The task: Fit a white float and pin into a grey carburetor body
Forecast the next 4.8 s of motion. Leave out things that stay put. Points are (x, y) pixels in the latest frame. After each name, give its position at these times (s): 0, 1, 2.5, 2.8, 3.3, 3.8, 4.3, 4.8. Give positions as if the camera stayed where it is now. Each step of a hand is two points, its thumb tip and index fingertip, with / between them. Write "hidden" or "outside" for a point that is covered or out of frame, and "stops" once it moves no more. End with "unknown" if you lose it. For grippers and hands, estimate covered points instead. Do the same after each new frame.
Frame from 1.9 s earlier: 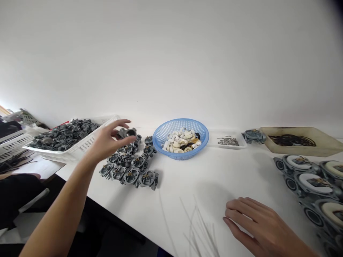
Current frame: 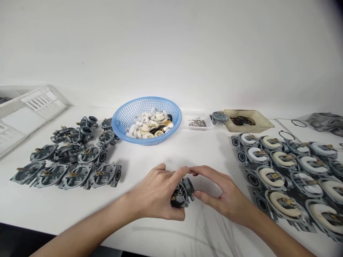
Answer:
grey carburetor body: (182, 193) (186, 187) (184, 190) stops
white horseshoe float: hidden hidden (185, 175) (184, 182) (184, 185) stops
left hand: (178, 205)/(190, 173) (188, 207)/(188, 174) (186, 206)/(184, 180) (187, 214)/(181, 182) (181, 202)/(185, 179) (181, 197)/(186, 179) (185, 199)/(182, 182) (187, 199)/(180, 183)
right hand: (196, 192)/(189, 170) (205, 174)/(199, 166) (187, 177)/(181, 166) (184, 187)/(181, 174) (177, 194)/(183, 179) (209, 178)/(203, 164) (204, 124)/(205, 120) (199, 123)/(200, 119)

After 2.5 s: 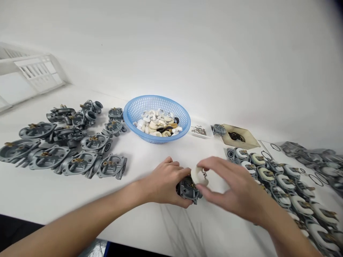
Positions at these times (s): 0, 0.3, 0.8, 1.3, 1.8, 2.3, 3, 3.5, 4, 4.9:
white horseshoe float: (199, 176) (194, 183) (192, 186) stops
left hand: (190, 205)/(189, 181) (191, 212)/(187, 182) (188, 201)/(193, 180) (188, 197)/(193, 180) (191, 198)/(188, 183) (192, 198)/(187, 183) (190, 197)/(189, 183) (189, 194)/(193, 182) stops
right hand: (200, 178)/(197, 168) (193, 188)/(194, 175) (186, 193)/(191, 180) (217, 182)/(214, 169) (206, 132)/(207, 129) (200, 131)/(202, 127) (202, 140)/(203, 140) (201, 175)/(199, 172) (199, 178)/(198, 178) (198, 177)/(199, 178)

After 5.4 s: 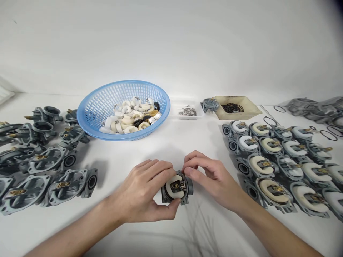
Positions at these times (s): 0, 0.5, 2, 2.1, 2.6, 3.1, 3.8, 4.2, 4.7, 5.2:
small metal pin: (182, 177) (183, 179) (183, 183) stops
left hand: (173, 195)/(178, 178) (173, 194)/(178, 177) (178, 202)/(179, 176) (180, 203)/(179, 176) stops
right hand: (185, 168)/(183, 177) (185, 168)/(183, 175) (190, 204)/(186, 182) (189, 200)/(185, 180) (189, 197)/(188, 183) (190, 199)/(187, 184) (189, 194)/(186, 181) (188, 195)/(187, 185) stops

